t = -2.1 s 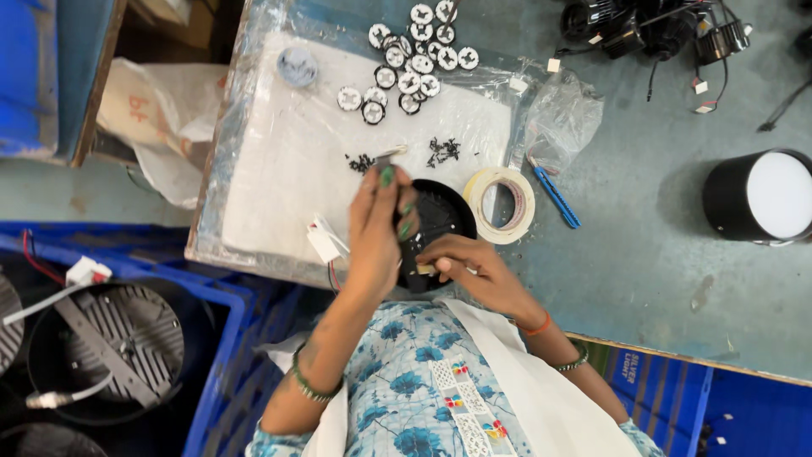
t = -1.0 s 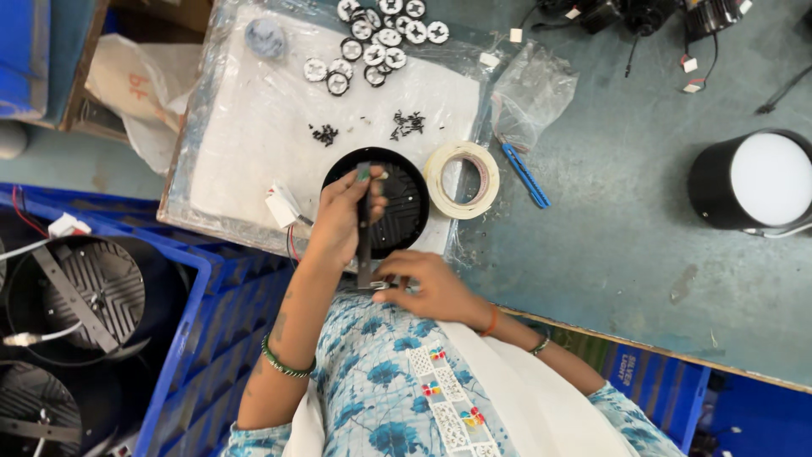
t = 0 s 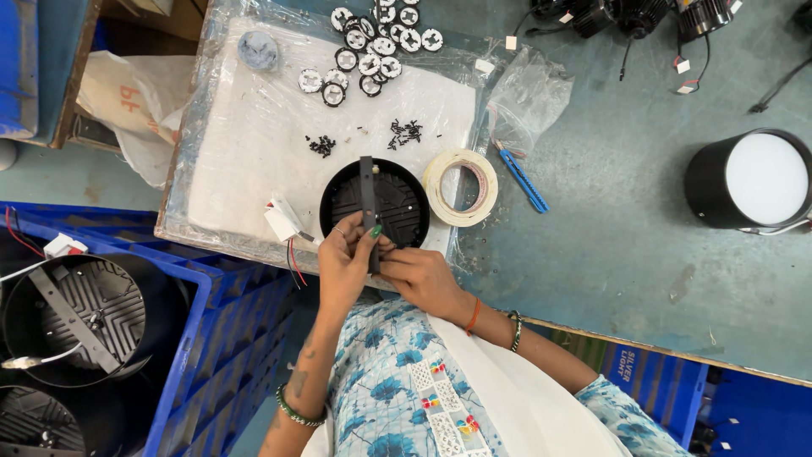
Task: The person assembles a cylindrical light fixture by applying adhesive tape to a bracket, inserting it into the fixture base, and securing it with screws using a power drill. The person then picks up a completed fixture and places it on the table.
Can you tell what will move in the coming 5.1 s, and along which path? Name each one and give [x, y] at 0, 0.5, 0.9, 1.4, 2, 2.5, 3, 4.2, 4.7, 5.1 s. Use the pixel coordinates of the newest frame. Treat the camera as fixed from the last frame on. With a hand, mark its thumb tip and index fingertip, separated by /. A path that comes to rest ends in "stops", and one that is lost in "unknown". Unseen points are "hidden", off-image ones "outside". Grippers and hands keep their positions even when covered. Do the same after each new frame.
left hand: [373, 230]/[374, 215] [374, 220]/[376, 211] [381, 231]/[370, 216] [386, 223]/[377, 211] [387, 226]/[379, 220] [373, 174]/[361, 151] [368, 181]/[371, 164] [384, 262]/[328, 177] stops
right hand: [383, 278]/[382, 271] [397, 270]/[400, 261] [394, 265]/[398, 260] [399, 269]/[402, 263] [399, 181]/[395, 162] [354, 153]/[353, 145] [361, 164]/[362, 158] [388, 270]/[428, 182] [383, 280]/[430, 186] [384, 276]/[430, 184]

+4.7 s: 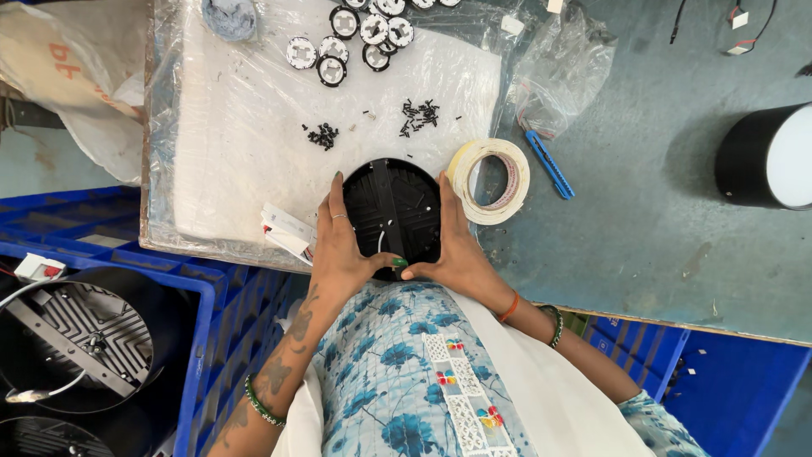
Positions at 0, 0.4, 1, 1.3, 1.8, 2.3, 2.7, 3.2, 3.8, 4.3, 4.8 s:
black cylindrical light fixture: [390, 218] [389, 217] [390, 220] [390, 221] [399, 221] [400, 235] [401, 234] [394, 235] [334, 229] [361, 216] [369, 208]
flat dark metal bracket: [390, 218] [389, 217] [393, 224] [391, 225] [405, 263] hidden hidden hidden hidden hidden hidden
roll of yellowish adhesive tape: [488, 182] [488, 182] [488, 182] [488, 182] [488, 182] [488, 182] [488, 182] [492, 179] [609, 191] [605, 212] [605, 212]
left hand: [396, 264]/[334, 174] [397, 262]/[336, 174] [387, 171]/[384, 152] [385, 170]/[384, 150] [409, 243]/[373, 175] [417, 268]/[397, 203] [419, 264]/[400, 207] [398, 270]/[376, 211] [339, 262]/[298, 209] [363, 247]/[343, 185] [379, 235]/[354, 177]
right hand: [400, 280]/[448, 176] [402, 277]/[448, 175] [385, 191]/[406, 155] [383, 188]/[406, 158] [448, 215]/[430, 200] [434, 258]/[426, 238] [431, 260]/[426, 239] [482, 204]/[491, 183] [565, 220]/[595, 200] [452, 131]/[447, 119] [380, 117]/[369, 110]

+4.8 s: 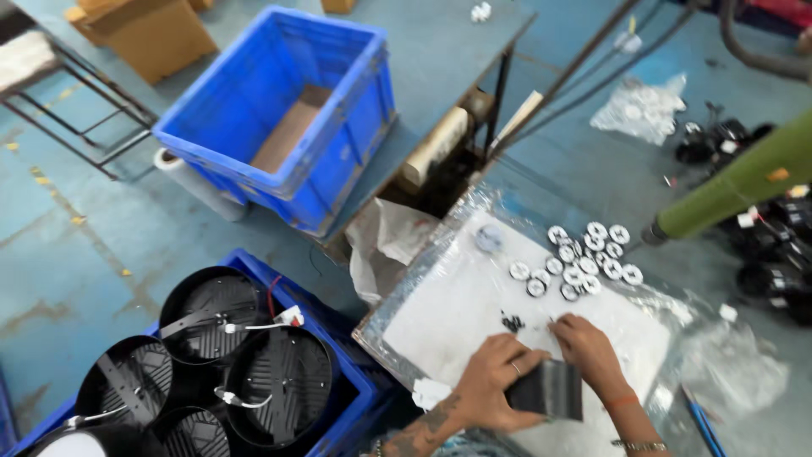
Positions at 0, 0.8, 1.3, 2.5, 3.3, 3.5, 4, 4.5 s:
green power screwdriver: [742, 182] [742, 182] [742, 182] [742, 182] [742, 182] [742, 182] [742, 182] [703, 159]
small black screw: hidden hidden hidden [577, 346] [549, 412] [551, 414] [551, 413] [559, 411]
left hand: [540, 418]/[542, 358] [546, 423]/[553, 360] [548, 418]/[550, 358] [542, 418]/[545, 359] [549, 420]/[554, 361] [546, 418]/[554, 359] [551, 417]/[553, 358] [557, 413]/[561, 352]
right hand: [553, 331]/[545, 323] [562, 339]/[559, 330] [568, 342]/[562, 339] [576, 349]/[577, 339] [555, 428]/[553, 416] [571, 440]/[553, 419] [593, 442]/[573, 413] [744, 184]/[680, 159]

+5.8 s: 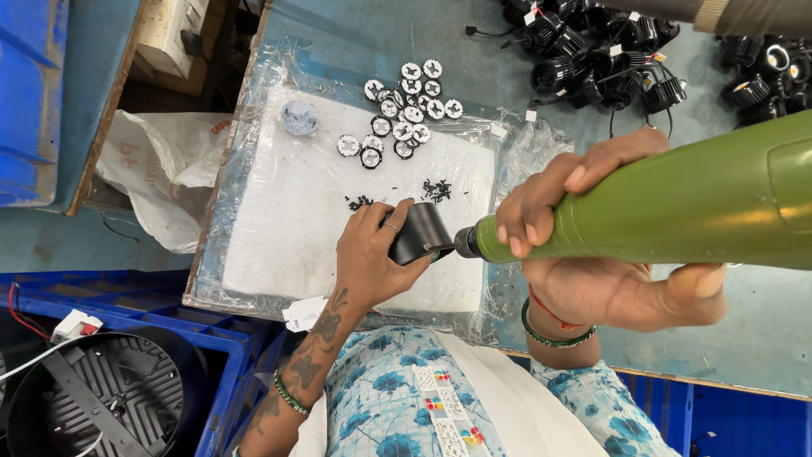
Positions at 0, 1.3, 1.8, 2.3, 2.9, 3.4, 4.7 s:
black cylindrical light fixture: [412, 234] [412, 244] [415, 246] [400, 240] [407, 271] [414, 287] [411, 271]
flat dark metal bracket: hidden hidden hidden [414, 269] [411, 306] hidden hidden
green power screwdriver: [672, 203] [656, 183] [681, 149] [632, 61] stops
small black screw: [426, 248] [427, 258] [424, 263] [361, 260] hidden hidden hidden
left hand: [427, 255]/[410, 200] [428, 264]/[412, 210] [424, 269]/[411, 215] [388, 265]/[354, 206] [383, 298]/[345, 227] [415, 321]/[410, 251] [414, 296]/[403, 240]
right hand: [733, 274]/[590, 188] [645, 254]/[526, 193] [662, 209]/[534, 176] [502, 251]/[572, 187] [430, 292]/[442, 229] [427, 325]/[423, 255] [379, 196]/[366, 194]

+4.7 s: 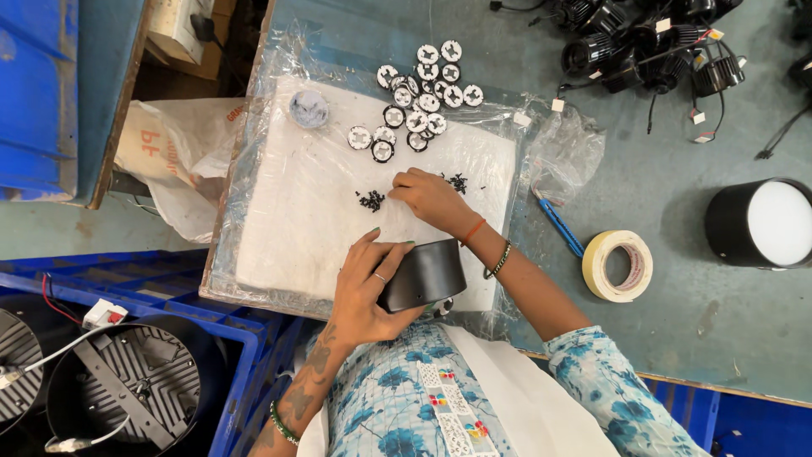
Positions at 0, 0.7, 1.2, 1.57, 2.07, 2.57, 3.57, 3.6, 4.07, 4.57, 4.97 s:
black cylindrical light fixture: [419, 275] [428, 273] [430, 272] [430, 267] [432, 264] [433, 264] [434, 264] [434, 264] [433, 264] [433, 265] [401, 254]
green power screwdriver: [664, 99] [664, 99] [664, 99] [664, 99] outside [727, 221] [681, 282] [680, 284] [678, 307] [689, 304] [663, 115]
small black screw: [387, 194] [435, 287] [442, 288] [437, 287] [443, 283] [444, 282] [445, 283] [445, 283] [443, 284] [443, 286] hidden
left hand: [422, 300]/[411, 245] [436, 298]/[426, 241] [433, 296]/[428, 239] [434, 294]/[424, 237] [439, 291]/[429, 233] [442, 292]/[431, 235] [442, 292]/[433, 235] [442, 292]/[433, 236] [443, 292]/[430, 234] [443, 292]/[430, 234] [395, 262]/[369, 218]
right hand: [389, 193]/[376, 190] [441, 297]/[439, 289] [459, 307]/[445, 298] [504, 223]/[538, 166] outside outside/[579, 228] outside/[554, 271] outside/[553, 271] [751, 363]/[542, 279] [717, 354]/[530, 269] [632, 246]/[623, 149]

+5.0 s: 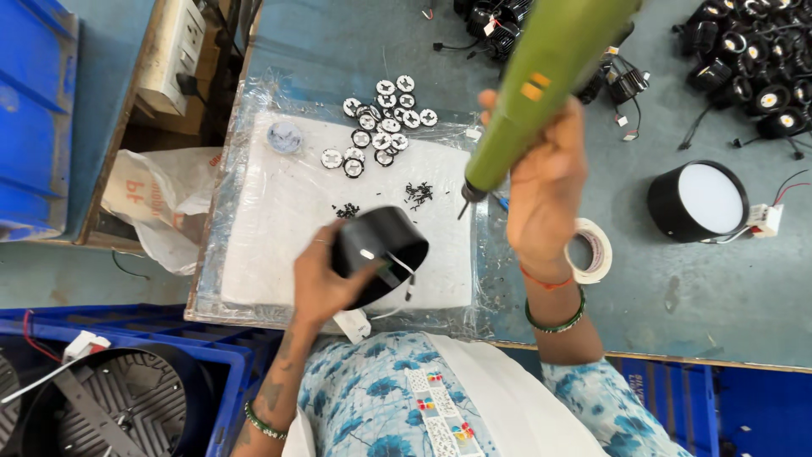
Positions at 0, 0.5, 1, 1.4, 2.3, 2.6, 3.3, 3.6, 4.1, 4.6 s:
black cylindrical light fixture: [378, 254] [356, 253] [360, 254] [374, 264] outside [724, 298] [694, 289] stops
flat dark metal bracket: hidden [358, 259] [357, 263] [369, 285] hidden hidden hidden hidden hidden hidden
green power screwdriver: [548, 70] [514, 50] [483, 31] [460, 18] hidden hidden hidden hidden hidden hidden
black cylindrical light fixture: [698, 202] [698, 202] [698, 202] [698, 202] [698, 202] [698, 202] [703, 199] [700, 195] [727, 147] [700, 145]
left hand: [373, 260]/[345, 223] [300, 247]/[301, 226] [292, 245]/[309, 224] [285, 248]/[330, 230] [544, 330]/[538, 334] [544, 308]/[542, 313] [570, 280]/[569, 280] [644, 227]/[627, 220] [703, 155]/[681, 124] [679, 153]/[645, 134]
right hand: [549, 173]/[535, 110] [387, 275]/[398, 222] [389, 279]/[404, 223] [401, 307]/[431, 229] outside [691, 325]/[730, 298] [759, 198]/[751, 208] [764, 178]/[750, 197] outside [778, 162]/[811, 118]

